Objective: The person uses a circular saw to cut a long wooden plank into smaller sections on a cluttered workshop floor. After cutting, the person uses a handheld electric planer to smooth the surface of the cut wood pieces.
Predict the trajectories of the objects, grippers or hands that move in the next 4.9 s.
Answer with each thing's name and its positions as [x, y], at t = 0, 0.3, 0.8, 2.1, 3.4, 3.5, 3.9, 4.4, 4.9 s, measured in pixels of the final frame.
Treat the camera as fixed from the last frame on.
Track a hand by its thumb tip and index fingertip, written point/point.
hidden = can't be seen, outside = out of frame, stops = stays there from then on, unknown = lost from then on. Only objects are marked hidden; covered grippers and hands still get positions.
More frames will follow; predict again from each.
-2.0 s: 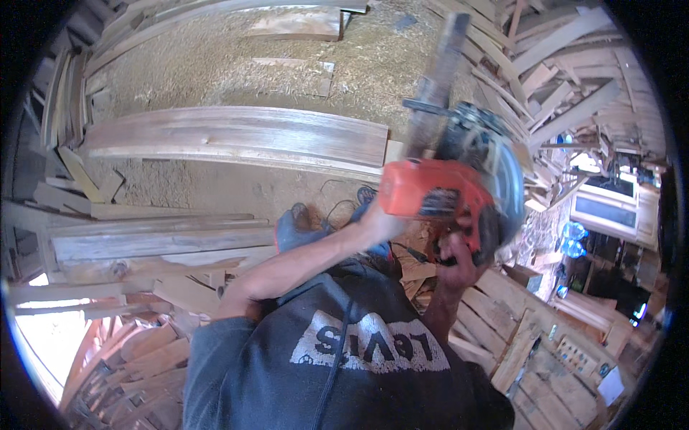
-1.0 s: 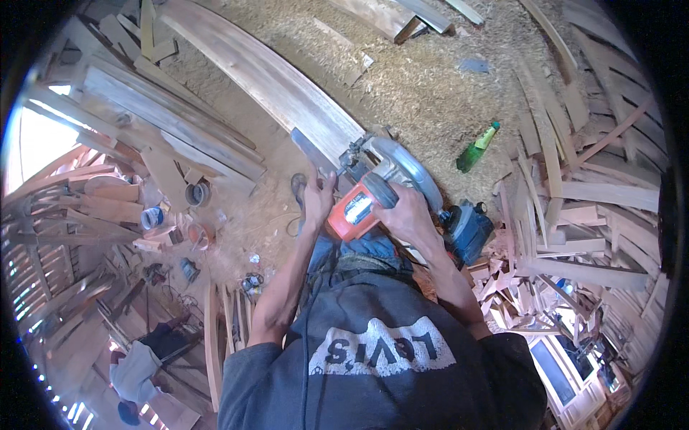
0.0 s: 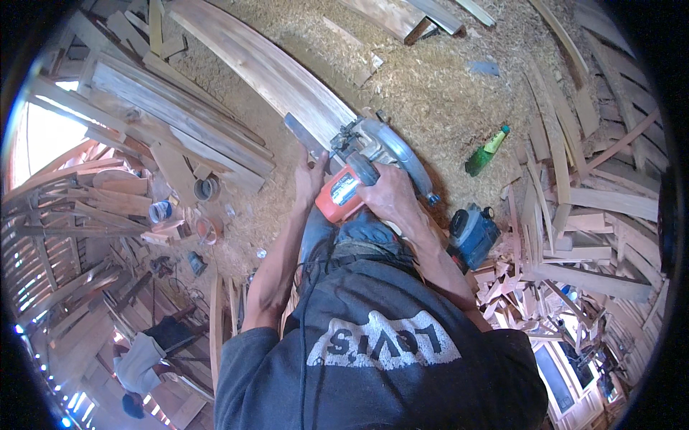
red circular saw: [362, 168] [355, 162] [344, 151] [316, 121] [287, 88] [285, 88] [275, 78] [265, 69] [254, 66]
left hand: [325, 153]/[302, 141] [322, 143]/[302, 135] [310, 131]/[295, 129] [285, 107]/[280, 126] [264, 82]/[265, 96] [263, 81]/[264, 95] [254, 72]/[255, 85] [246, 68]/[241, 80] [236, 66]/[233, 76]
right hand: [362, 184]/[366, 174] [356, 178]/[360, 168] [341, 162]/[347, 155] [306, 133]/[318, 126] [275, 91]/[286, 84] [273, 88]/[284, 82] [260, 77]/[271, 73] [243, 69]/[254, 63] [229, 64]/[239, 52]

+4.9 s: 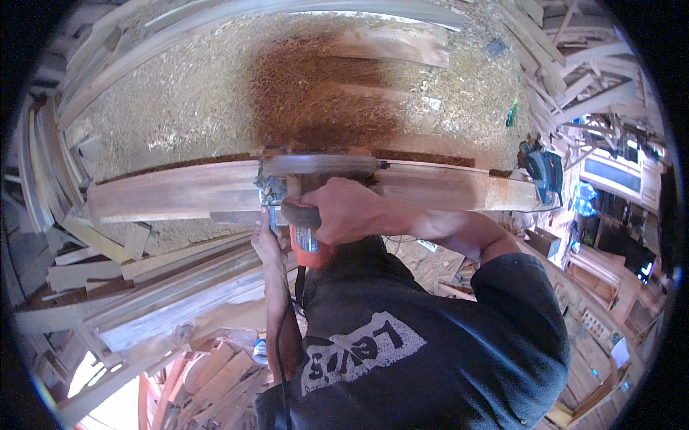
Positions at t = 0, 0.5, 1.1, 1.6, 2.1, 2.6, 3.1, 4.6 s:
red circular saw: [308, 198] [281, 196] [258, 197] [239, 194] [222, 193] [202, 201] [184, 204] [150, 201]
left hand: [263, 210]/[271, 220] [242, 210]/[251, 216] [226, 210]/[233, 218] [215, 205]/[224, 210] [201, 204]/[211, 203] [184, 208]/[196, 208] [171, 211]/[180, 213] [139, 215]/[151, 212]
right hand: [321, 230]/[297, 204] [286, 234]/[276, 213] [254, 226]/[240, 206] [237, 219]/[238, 203] [214, 219]/[219, 204] [193, 223]/[195, 207] [172, 226]/[175, 216] [129, 228]/[133, 223]

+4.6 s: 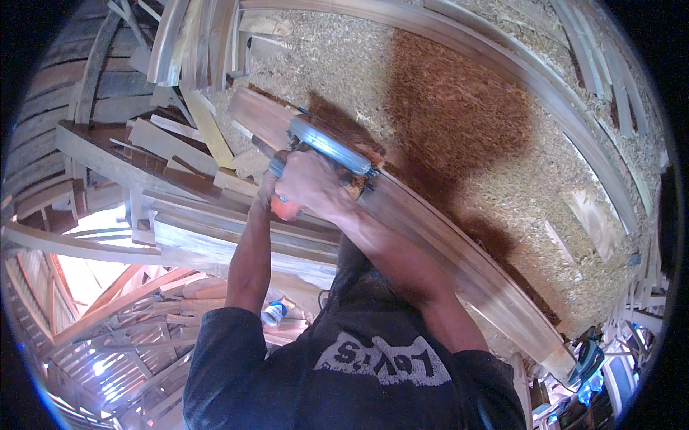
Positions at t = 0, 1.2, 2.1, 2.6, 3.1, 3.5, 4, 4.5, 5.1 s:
red circular saw: [314, 159] [288, 146] [264, 128] [258, 130] [279, 139] [267, 135] [261, 128] [253, 120] [249, 117]
left hand: [284, 155]/[297, 160] [261, 140]/[274, 145] [241, 121]/[227, 124] [236, 97]/[235, 105] [242, 97]/[245, 112] [232, 97]/[246, 112] [233, 94]/[248, 112] [230, 93]/[244, 110] [227, 93]/[239, 110]
right hand: [288, 181]/[291, 175] [261, 159]/[266, 153] [243, 148]/[252, 142] [242, 148]/[250, 143] [264, 158]/[268, 150] [255, 154]/[259, 150] [245, 148]/[252, 145] [233, 142]/[236, 136] [229, 143]/[230, 135]

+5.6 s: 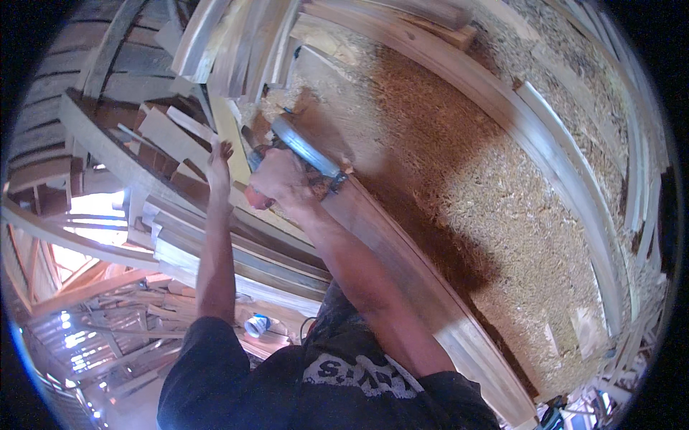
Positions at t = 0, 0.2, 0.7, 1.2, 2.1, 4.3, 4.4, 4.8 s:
red circular saw: [289, 159] [281, 160] [269, 163] [272, 159] [269, 142] [530, 407] [529, 406] [529, 395]
left hand: [217, 146]/[227, 148] [266, 231]/[255, 226] [390, 277]/[350, 257] [395, 272]/[350, 255] [392, 272]/[347, 254] [488, 381]/[482, 365] [492, 388]/[485, 371] [503, 385]/[492, 372]
right hand: [259, 180]/[263, 170] [253, 180]/[263, 173] [262, 172]/[270, 166] [264, 171]/[270, 163] [259, 152]/[264, 145] [526, 422]/[532, 415] [526, 420]/[530, 413] [531, 414]/[531, 407]

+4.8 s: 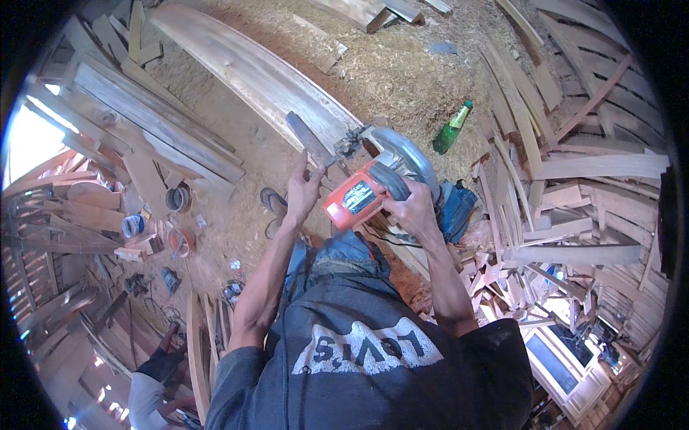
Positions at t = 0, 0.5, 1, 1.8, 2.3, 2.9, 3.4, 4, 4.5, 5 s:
red circular saw: [377, 181] [376, 178] [373, 173] [357, 158] [344, 147] [327, 133] [311, 120] [293, 104] [276, 88] [263, 75]
left hand: [323, 167]/[305, 154] [327, 172]/[309, 161] [324, 166]/[304, 157] [312, 143]/[304, 144] [299, 129]/[292, 135] [285, 115]/[278, 125] [268, 103]/[263, 119] [231, 102]/[248, 114] [309, 177]/[310, 166] [315, 157]/[305, 162]
right hand: [386, 201]/[383, 191] [384, 195]/[387, 189] [377, 189]/[383, 184] [366, 180]/[368, 173] [351, 166]/[354, 158] [330, 146]/[335, 141] [309, 127]/[315, 124] [289, 108]/[296, 105] [274, 96]/[278, 91] [261, 80]/[264, 78]

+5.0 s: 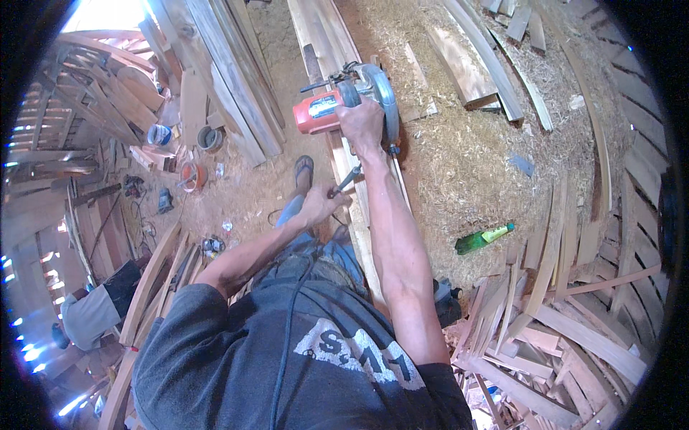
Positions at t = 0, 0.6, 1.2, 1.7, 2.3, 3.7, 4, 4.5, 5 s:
red circular saw: [347, 101] [336, 80] [327, 58] [324, 44] [315, 25] outside outside outside outside
left hand: [350, 201]/[339, 198] [363, 193]/[359, 181] [363, 184]/[358, 179] [365, 195]/[347, 182] [364, 208]/[340, 189] [333, 81]/[306, 85] [341, 103]/[315, 99] [328, 74]/[316, 71] [331, 85]/[326, 84]
right hand: [342, 105]/[346, 103] [331, 83]/[335, 81] [323, 59]/[329, 59] [320, 43]/[324, 44] [311, 25]/[316, 26] outside outside outside outside

